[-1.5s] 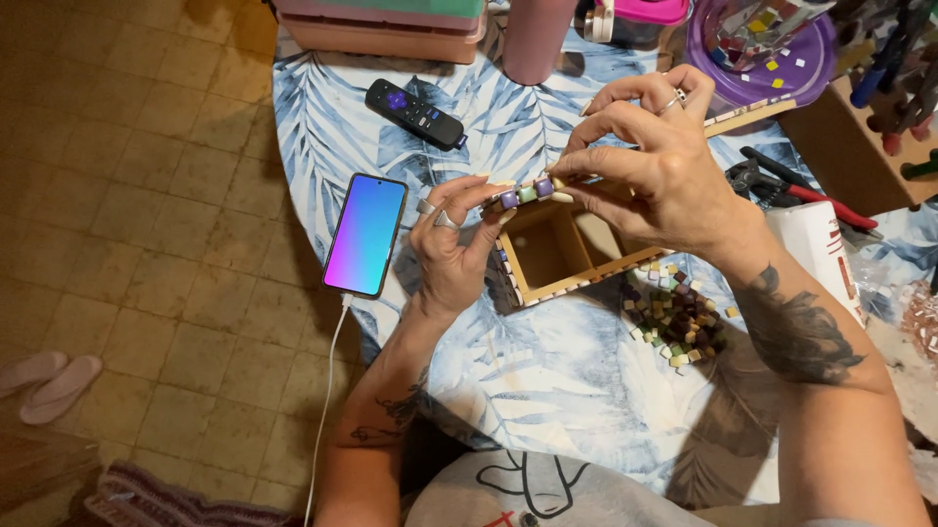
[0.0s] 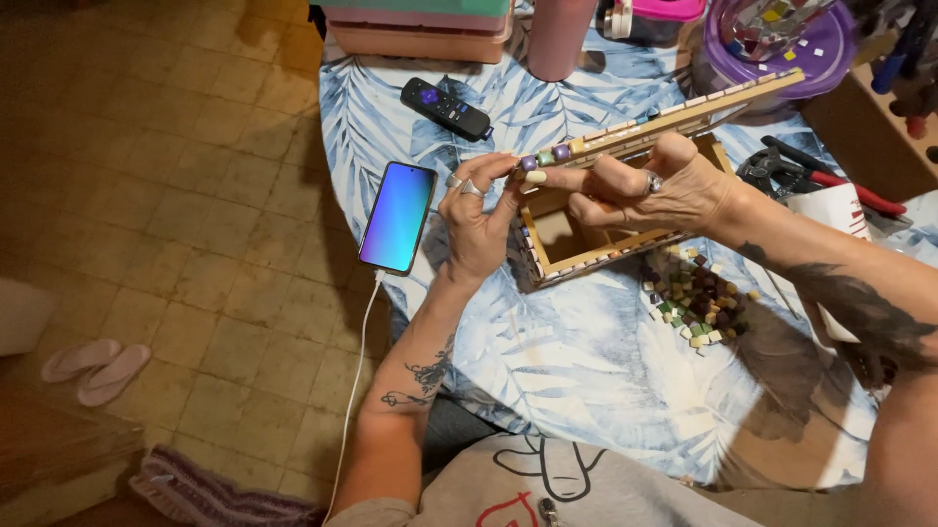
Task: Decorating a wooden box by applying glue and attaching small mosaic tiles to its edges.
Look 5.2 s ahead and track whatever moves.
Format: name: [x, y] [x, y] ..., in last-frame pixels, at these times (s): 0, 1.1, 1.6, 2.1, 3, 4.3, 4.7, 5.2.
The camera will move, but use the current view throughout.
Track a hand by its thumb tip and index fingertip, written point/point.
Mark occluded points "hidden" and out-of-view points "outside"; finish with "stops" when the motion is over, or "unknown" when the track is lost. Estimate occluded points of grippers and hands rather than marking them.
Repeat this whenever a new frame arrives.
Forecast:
wooden mosaic box with hinged lid: [623, 190] [642, 191] [643, 195] [645, 192] [645, 188] [641, 194] [635, 189] [629, 181]
yellow mosaic tile: [577, 148] [580, 148] [593, 192] [598, 192] [600, 183] [593, 179] [585, 159] [583, 143]
left hand: [524, 179]/[516, 163] [522, 178]/[519, 159] [528, 196]/[533, 183] [523, 200]/[535, 184] [535, 191]/[539, 179] [537, 189]/[536, 175] [530, 181]/[528, 166] [524, 178]/[519, 161]
right hand: [619, 184]/[593, 189] [752, 246]/[732, 232] [768, 277]/[758, 277] [744, 282]/[732, 298] [592, 186]/[600, 164] [656, 179]/[663, 156] [634, 216]/[662, 177] [607, 154]/[602, 130]

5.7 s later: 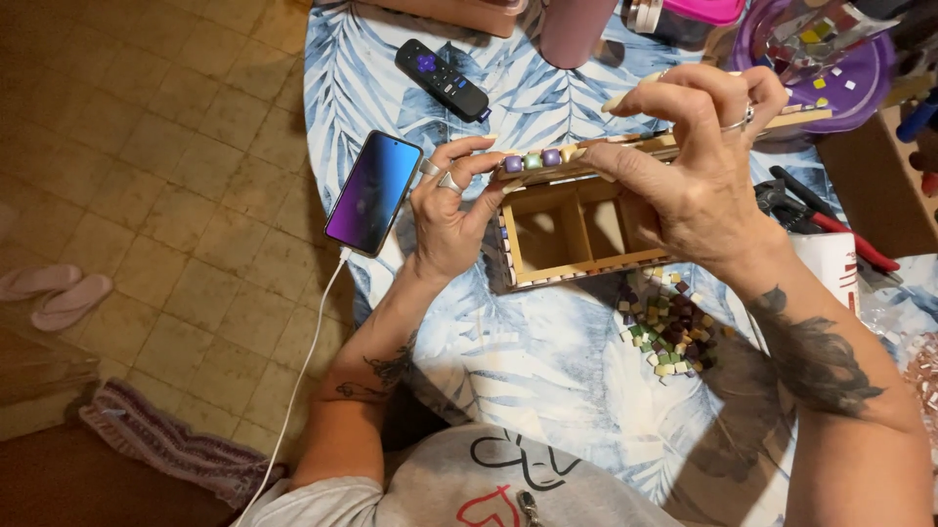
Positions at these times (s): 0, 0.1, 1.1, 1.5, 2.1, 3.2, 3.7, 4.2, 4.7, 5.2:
wooden mosaic box with hinged lid: [616, 205] [615, 205] [609, 205] [612, 205] [612, 207] [609, 207] [599, 211] stops
right hand: [601, 150]/[585, 148] [599, 153]/[583, 144] [590, 176]/[576, 150] [600, 167]/[581, 150] [581, 174]/[579, 151] [590, 183]/[587, 168] [573, 159]/[554, 150] [580, 160]/[554, 154] [582, 170]/[557, 156] [558, 160]/[540, 159]

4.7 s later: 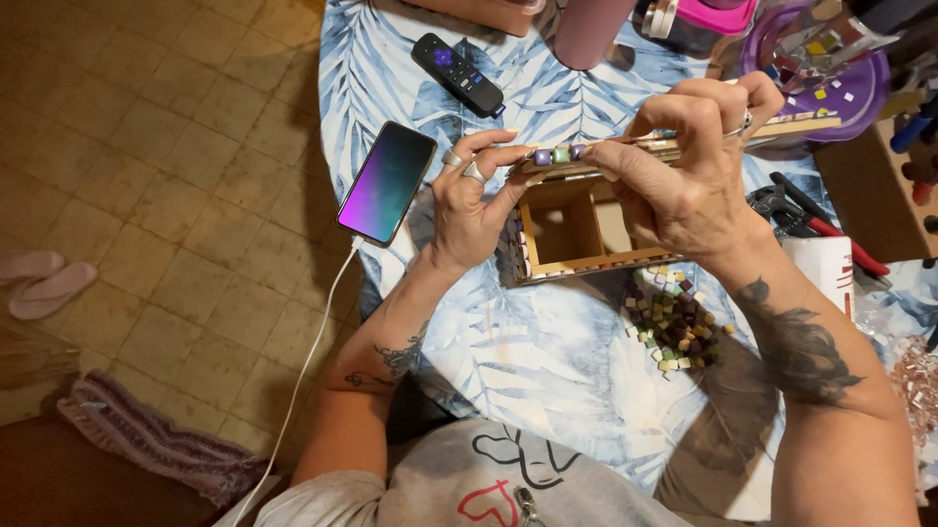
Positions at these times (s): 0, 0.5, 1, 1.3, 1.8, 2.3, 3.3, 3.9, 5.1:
wooden mosaic box with hinged lid: [627, 202] [622, 203] [619, 205] [619, 206] [626, 194] [624, 200] [627, 202] [639, 205] [654, 216]
yellow mosaic tile: hidden hidden hidden hidden [597, 150] [597, 153] [596, 151] [602, 182] [603, 210]
left hand: [527, 172]/[526, 149] [526, 172]/[526, 150] [526, 173]/[526, 149] [524, 172]/[526, 150] [528, 173]/[525, 150] [524, 173]/[525, 148] [525, 171]/[524, 149] [526, 180]/[535, 164] [523, 198]/[539, 184]
right hand: [617, 159]/[591, 146] [596, 148]/[577, 147] [601, 154]/[576, 153] [599, 155]/[576, 153] [577, 212]/[573, 190] [567, 187]/[573, 174] [597, 187]/[567, 171] [643, 293]/[652, 262] [633, 398]/[676, 421]

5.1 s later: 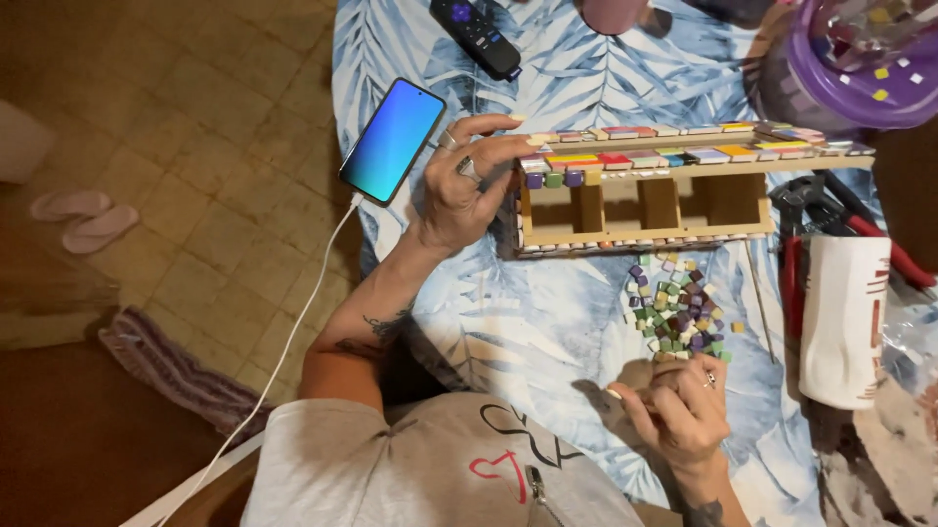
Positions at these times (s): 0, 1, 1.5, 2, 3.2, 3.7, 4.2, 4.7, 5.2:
right hand: [612, 382]/[656, 411] [638, 349]/[662, 337] [566, 181]/[612, 169] [569, 172]/[600, 165] [569, 174]/[599, 169] [576, 187]/[617, 150] [592, 171]/[618, 165] [593, 172]/[618, 164] [589, 190]/[633, 143]

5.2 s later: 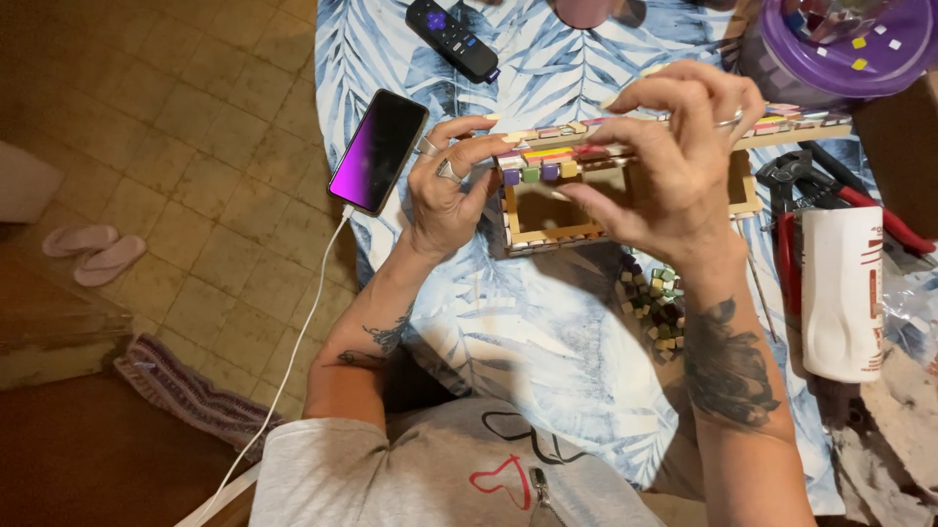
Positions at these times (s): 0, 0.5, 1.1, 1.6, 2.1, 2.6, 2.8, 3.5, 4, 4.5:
wooden mosaic box with hinged lid: [630, 181] [632, 182] [654, 182] [641, 185] [637, 177] [625, 156] [622, 151] [607, 154] stops
yellow mosaic tile: [569, 170] [568, 169] [567, 141] [552, 128] [556, 128] stops
pale pink mosaic tile: hidden hidden hidden hidden hidden [656, 174] [613, 130] [574, 117] stops
left hand: [491, 156]/[504, 140] [492, 157]/[502, 141] [520, 148]/[523, 126] [514, 145]/[524, 116] [511, 146]/[521, 120] [499, 140]/[517, 113] stops
right hand: [562, 180]/[602, 131] [737, 110]/[729, 113] [901, 223]/[833, 231] [724, 296]/[725, 284] [664, 259]/[678, 253] [651, 179]/[662, 165] [622, 137]/[629, 121] [577, 115]/[583, 99] [574, 110]/[581, 92] [570, 109]/[574, 90]

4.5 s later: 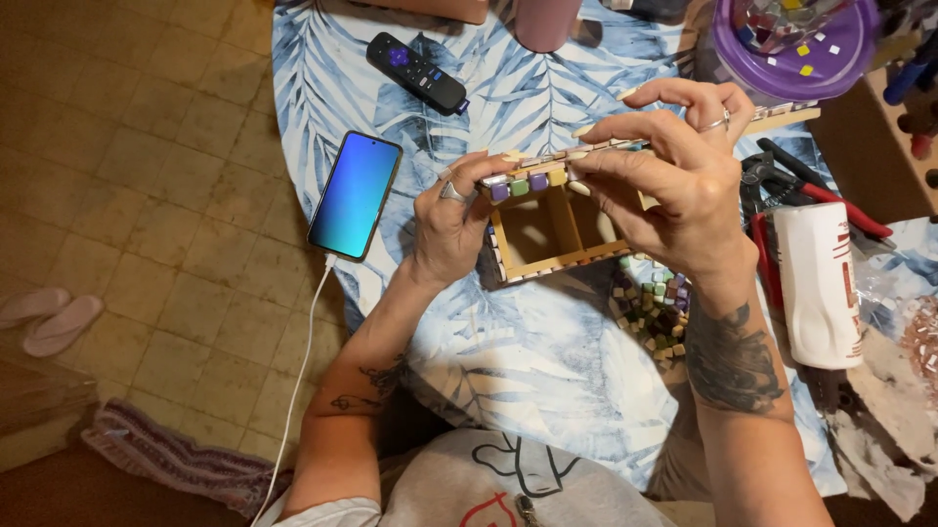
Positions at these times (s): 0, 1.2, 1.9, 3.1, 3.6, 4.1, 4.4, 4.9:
yellow mosaic tile: [557, 177] [555, 177] [557, 178] [557, 191] stops
pale pink mosaic tile: [573, 173] [574, 172] [577, 171] [578, 186] stops
right hand: [571, 168]/[575, 152] [572, 179]/[577, 160] [618, 179]/[594, 168] [563, 200]/[588, 151] [571, 194]/[577, 173] [572, 199]/[582, 182] [575, 200]/[580, 181] [594, 222]/[622, 142]

